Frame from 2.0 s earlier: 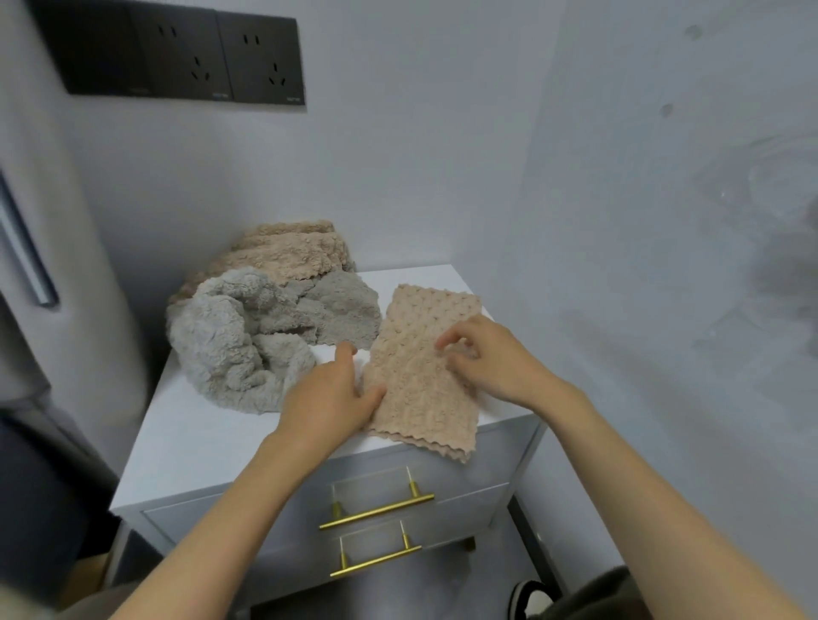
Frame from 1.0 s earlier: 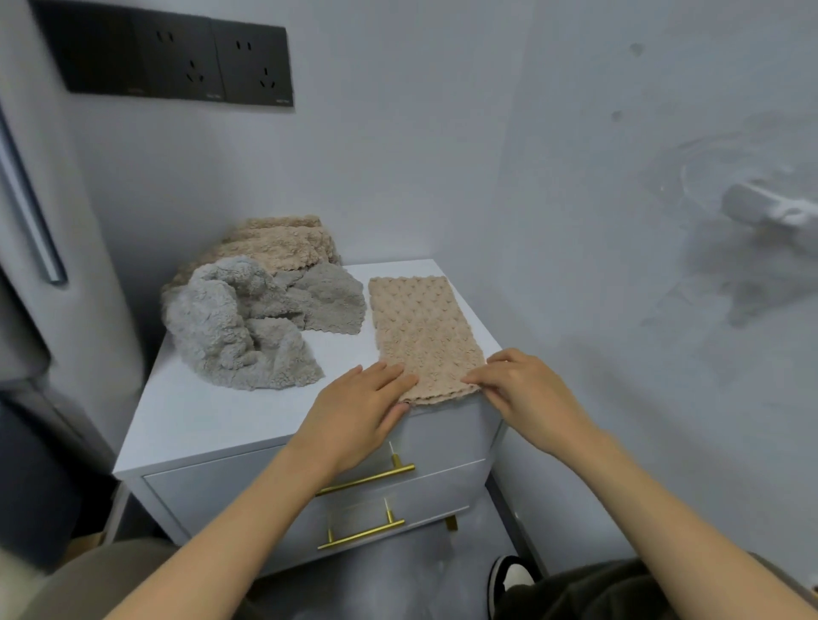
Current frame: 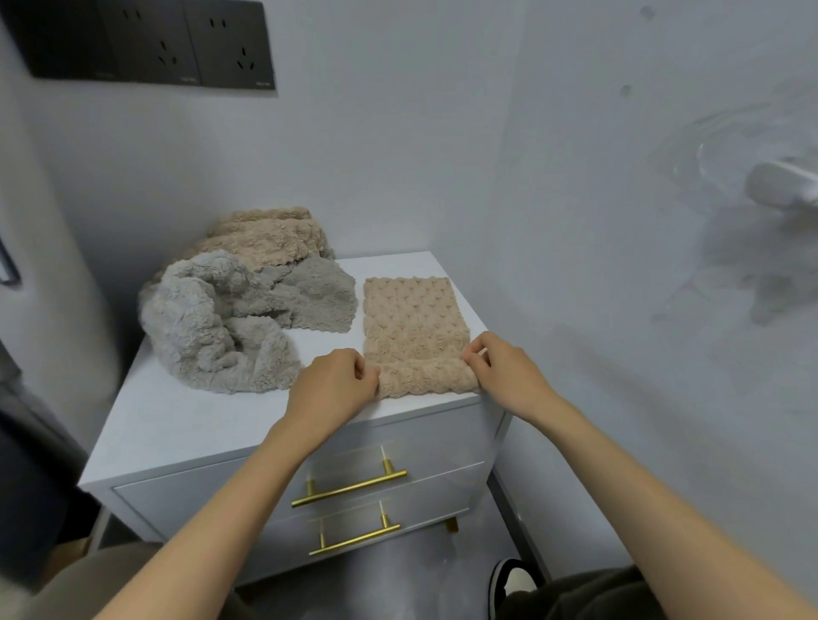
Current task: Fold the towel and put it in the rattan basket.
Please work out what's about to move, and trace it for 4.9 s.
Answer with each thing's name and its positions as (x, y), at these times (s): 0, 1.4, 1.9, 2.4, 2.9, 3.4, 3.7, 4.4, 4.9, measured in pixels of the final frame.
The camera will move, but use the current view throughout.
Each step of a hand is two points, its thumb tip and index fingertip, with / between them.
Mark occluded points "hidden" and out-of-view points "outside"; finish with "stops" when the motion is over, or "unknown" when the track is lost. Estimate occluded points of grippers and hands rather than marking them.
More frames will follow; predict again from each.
left hand: (374, 363)/(365, 382) (378, 370)/(390, 363) (376, 343)/(376, 353) (380, 363)/(400, 353) (380, 374)/(398, 345) (376, 350)/(373, 367) (378, 349)/(358, 368) (392, 364)/(410, 348) (385, 367)/(397, 343)
right hand: (467, 349)/(466, 358) (472, 376)/(458, 373) (465, 351)/(474, 358) (463, 364)/(446, 348) (458, 376)/(440, 348) (472, 354)/(467, 362) (468, 346)/(477, 354) (454, 371)/(432, 351) (478, 374)/(452, 342)

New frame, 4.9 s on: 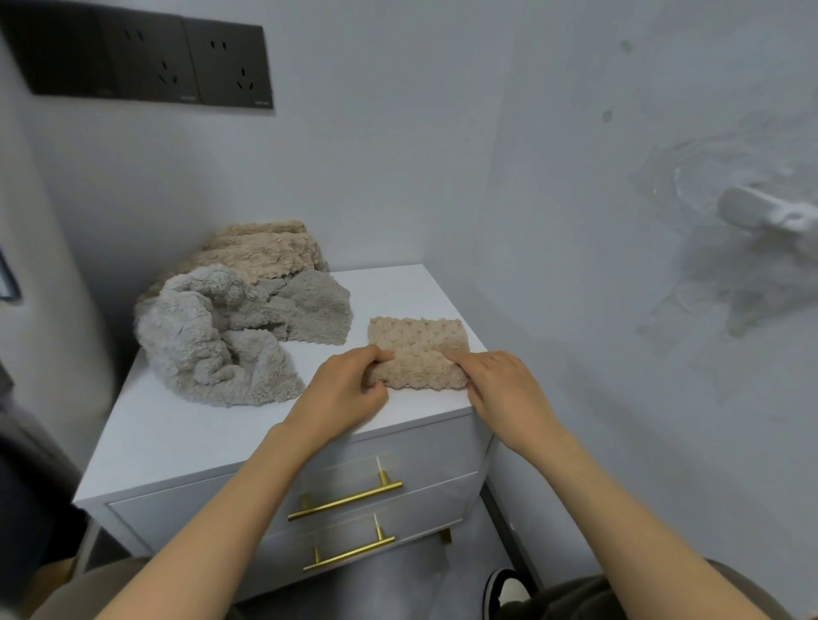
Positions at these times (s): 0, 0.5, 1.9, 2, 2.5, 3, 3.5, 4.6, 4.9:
beige textured towel: (418, 357) (422, 361) (414, 368) (414, 368) (412, 377) (441, 373) (642, 461) outside outside
left hand: (381, 379)/(393, 355) (377, 353)/(364, 369) (382, 369)/(373, 376) (381, 359)/(359, 381) (385, 373)/(360, 379) (403, 350)/(399, 359) (546, 378)/(536, 385) outside outside
right hand: (472, 385)/(445, 354) (469, 351)/(469, 366) (459, 369)/(449, 375) (459, 363)/(473, 381) (452, 373)/(465, 378) (472, 367)/(472, 378) (671, 443)/(636, 436) outside outside

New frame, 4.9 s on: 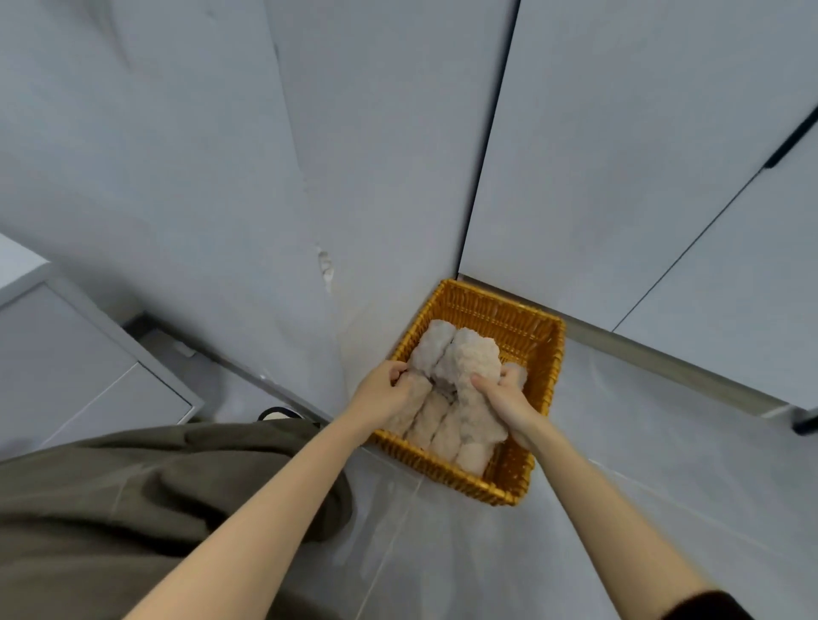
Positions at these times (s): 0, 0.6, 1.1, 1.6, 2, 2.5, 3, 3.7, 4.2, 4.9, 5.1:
beige textured towel: (477, 386) (439, 413) (435, 420) (441, 424) (435, 428) (424, 436) (424, 436) hidden hidden hidden hidden
left hand: (412, 373)/(406, 359) (393, 391)/(393, 378) (389, 390)/(392, 378) (390, 387)/(393, 378) (389, 382)/(392, 372) (360, 349)/(369, 335) (52, 276)/(79, 242) outside outside outside outside
right hand: (467, 372)/(496, 363) (429, 403)/(457, 415) (418, 415)/(452, 397) (415, 449)/(436, 392) (414, 425)/(427, 393) (403, 361)/(396, 353) (160, 305)/(128, 293) outside outside outside outside

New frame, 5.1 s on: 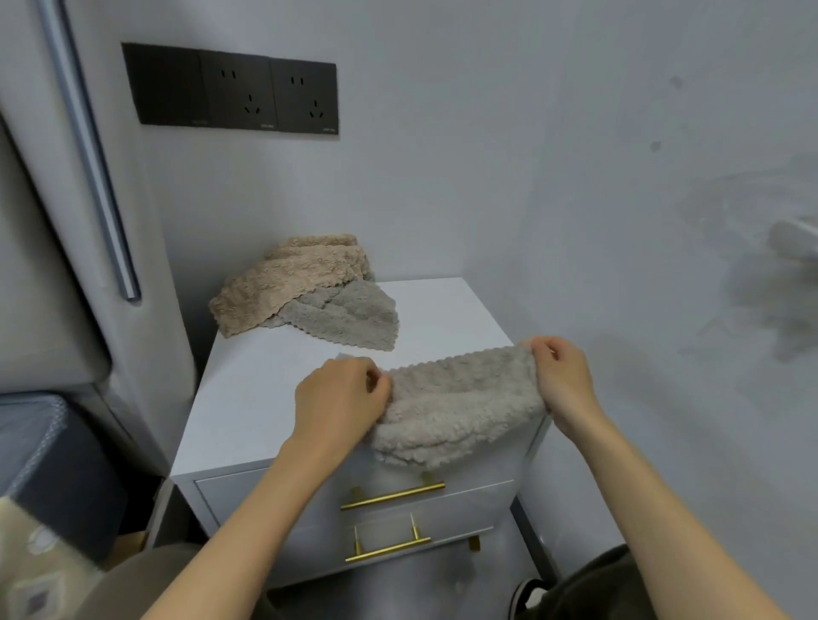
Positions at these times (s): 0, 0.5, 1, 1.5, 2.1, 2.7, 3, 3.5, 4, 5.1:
grey textured towel: (447, 405) (447, 428) (456, 403) (432, 393) (433, 386) (427, 363) (426, 374) (432, 386) (435, 388) (452, 389)
left hand: (385, 366)/(379, 381) (405, 389)/(395, 378) (406, 368)/(395, 376) (359, 293)/(350, 285) (350, 292)/(349, 294) (347, 297)/(349, 291) (348, 323)/(354, 319) (347, 400)/(361, 396) (350, 412)/(364, 408) (378, 391)/(369, 384)
right hand: (535, 348)/(517, 352) (502, 367)/(501, 358) (546, 326)/(554, 321) (554, 316)/(545, 312) (531, 305)/(530, 302) (507, 307)/(506, 306) (525, 328)/(517, 335) (526, 402)/(529, 399) (522, 386)/(529, 401) (542, 335)/(523, 322)

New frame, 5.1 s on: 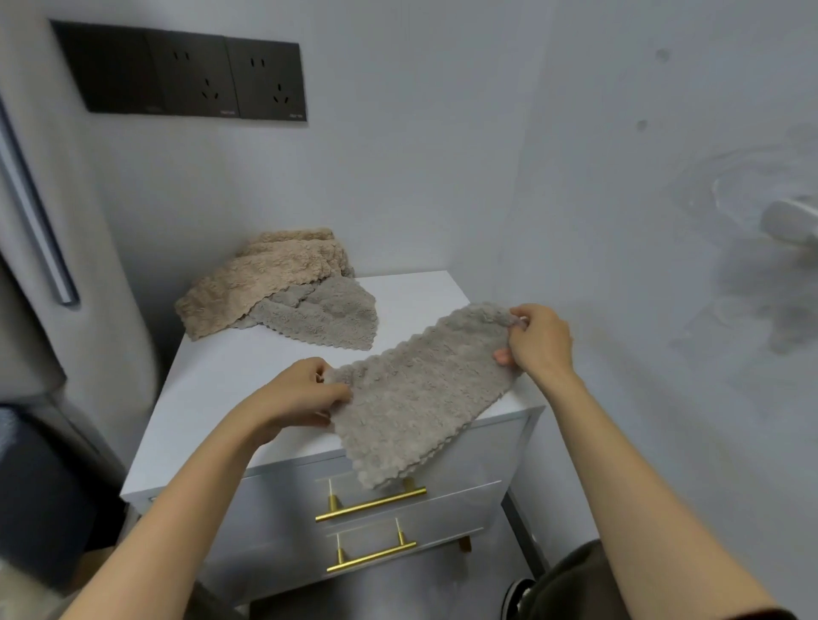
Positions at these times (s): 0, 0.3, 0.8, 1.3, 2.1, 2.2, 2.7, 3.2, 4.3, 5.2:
grey textured towel: (426, 390) (435, 358) (434, 359) (435, 356) (453, 350) (453, 353) stops
left hand: (349, 393)/(340, 386) (403, 403)/(394, 397) (397, 395)/(367, 407) (412, 442)/(420, 383) (419, 400)/(424, 400) (421, 391)/(417, 402) (409, 379)/(396, 402) (437, 400)/(454, 383) (408, 378)/(397, 401) (425, 401)/(442, 372)
right hand: (523, 329)/(503, 316) (480, 289)/(468, 267) (461, 324)/(437, 304) (465, 464)/(446, 377) (507, 397)/(491, 398) (509, 391)/(501, 400) (503, 374)/(509, 380) (488, 390)/(469, 384) (502, 373)/(507, 385) (480, 413)/(462, 384)

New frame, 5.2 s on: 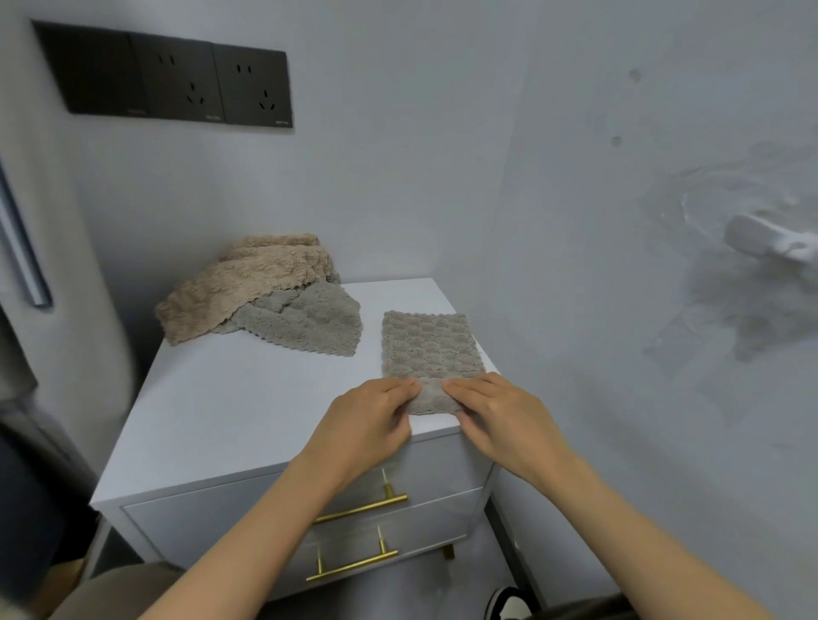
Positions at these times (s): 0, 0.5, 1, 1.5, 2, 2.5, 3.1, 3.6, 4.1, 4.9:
grey textured towel: (431, 363) (433, 364) (438, 372) (436, 368) (436, 367) (439, 367) (436, 382) (434, 381) (436, 378) (435, 387)
left hand: (406, 407)/(423, 378) (392, 393)/(410, 375) (393, 376)/(390, 391) (407, 388)/(422, 373) (400, 396)/(419, 365) (398, 373)/(407, 372) (394, 368)/(384, 357) (404, 392)/(420, 366) (405, 376)/(413, 366) (410, 378)/(391, 383)
right hand: (460, 420)/(443, 390) (486, 396)/(462, 373) (485, 377)/(485, 380) (472, 382)/(449, 370) (476, 399)/(450, 366) (488, 380)/(471, 372) (484, 381)/(488, 367) (472, 402)/(447, 372) (473, 377)/(460, 368) (465, 374)/(486, 388)

